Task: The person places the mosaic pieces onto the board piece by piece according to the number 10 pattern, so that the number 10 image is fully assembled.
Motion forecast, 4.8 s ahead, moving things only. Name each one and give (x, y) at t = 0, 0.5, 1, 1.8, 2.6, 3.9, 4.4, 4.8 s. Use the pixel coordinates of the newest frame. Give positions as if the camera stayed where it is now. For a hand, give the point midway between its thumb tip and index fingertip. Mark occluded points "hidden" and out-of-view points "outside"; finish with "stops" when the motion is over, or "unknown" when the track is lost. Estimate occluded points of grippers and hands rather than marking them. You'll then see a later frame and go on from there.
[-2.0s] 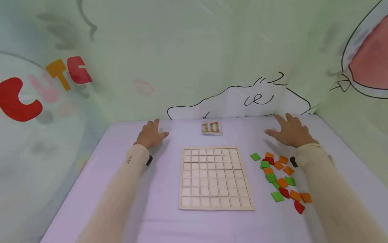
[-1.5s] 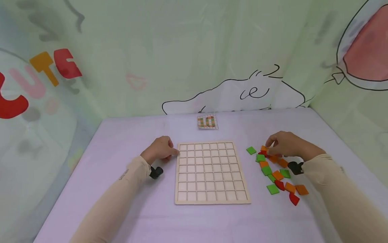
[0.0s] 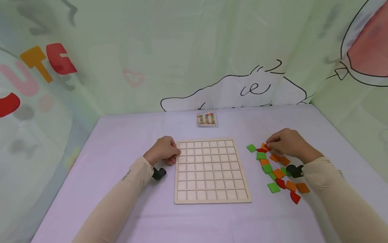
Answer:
red quarter-circle tile: hidden (269, 145) (248, 143) (226, 147) (222, 149) stops
right hand: (275, 146) (279, 143) (258, 140) (237, 144) (234, 147) (261, 138) (276, 145) (274, 148)

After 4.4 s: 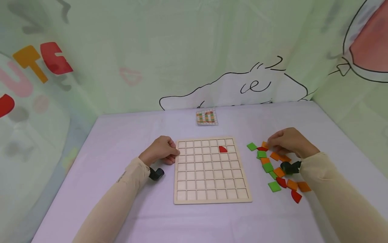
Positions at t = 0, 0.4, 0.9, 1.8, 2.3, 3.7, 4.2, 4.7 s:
orange square tile: (266, 145) (264, 145) (261, 141) (239, 141) (228, 144) (215, 147) stops
right hand: (276, 144) (274, 147) (270, 139) (250, 138) (239, 140) (225, 143) (224, 144) (226, 141)

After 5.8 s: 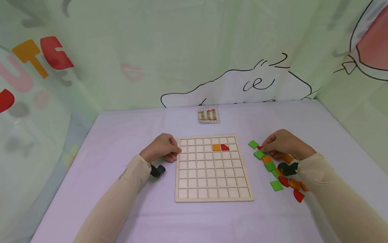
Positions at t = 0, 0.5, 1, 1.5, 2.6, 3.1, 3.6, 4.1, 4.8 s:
red quarter-circle tile: (260, 148) (257, 149) (255, 148) (247, 146) (222, 143) (213, 143) (209, 146) stops
right hand: (270, 151) (269, 152) (266, 152) (256, 144) (232, 139) (223, 139) (219, 141) stops

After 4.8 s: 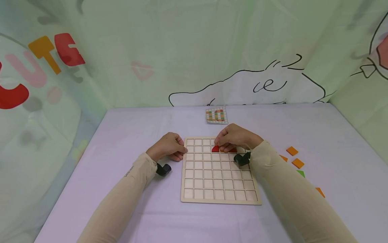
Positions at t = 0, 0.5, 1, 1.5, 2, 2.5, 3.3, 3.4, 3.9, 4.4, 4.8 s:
green square tile: (261, 146) (261, 146) (261, 146) (258, 146) (258, 146) (255, 151) (253, 155) (254, 154) (254, 153) (253, 153) (253, 150)
right hand: (225, 144) (252, 135) (270, 144) (268, 148) (267, 144) (266, 146) (264, 151) (266, 153) (266, 152) (264, 150) (262, 148)

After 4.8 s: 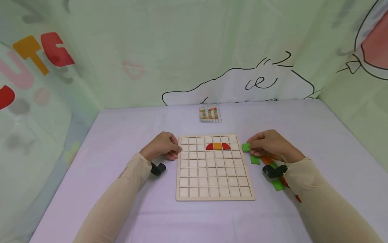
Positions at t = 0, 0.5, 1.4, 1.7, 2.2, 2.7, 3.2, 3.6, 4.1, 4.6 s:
green square tile: (246, 147) (234, 150) (228, 153) stops
right hand: (255, 144) (243, 147) (237, 150) (237, 150) (237, 151) (244, 148) (266, 156) (265, 162) (264, 162) (261, 155)

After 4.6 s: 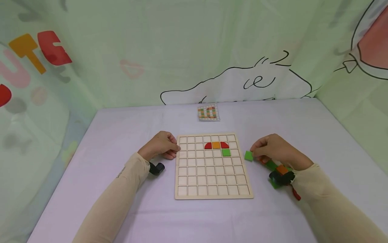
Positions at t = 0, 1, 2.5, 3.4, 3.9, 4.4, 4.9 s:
green square tile: (249, 156) (228, 150) (209, 152) stops
orange square tile: (281, 145) (281, 145) (281, 145) (281, 145) (281, 145) (280, 144) (273, 144)
right hand: (259, 153) (238, 147) (219, 149) (250, 139) (287, 141) (289, 146) (285, 142)

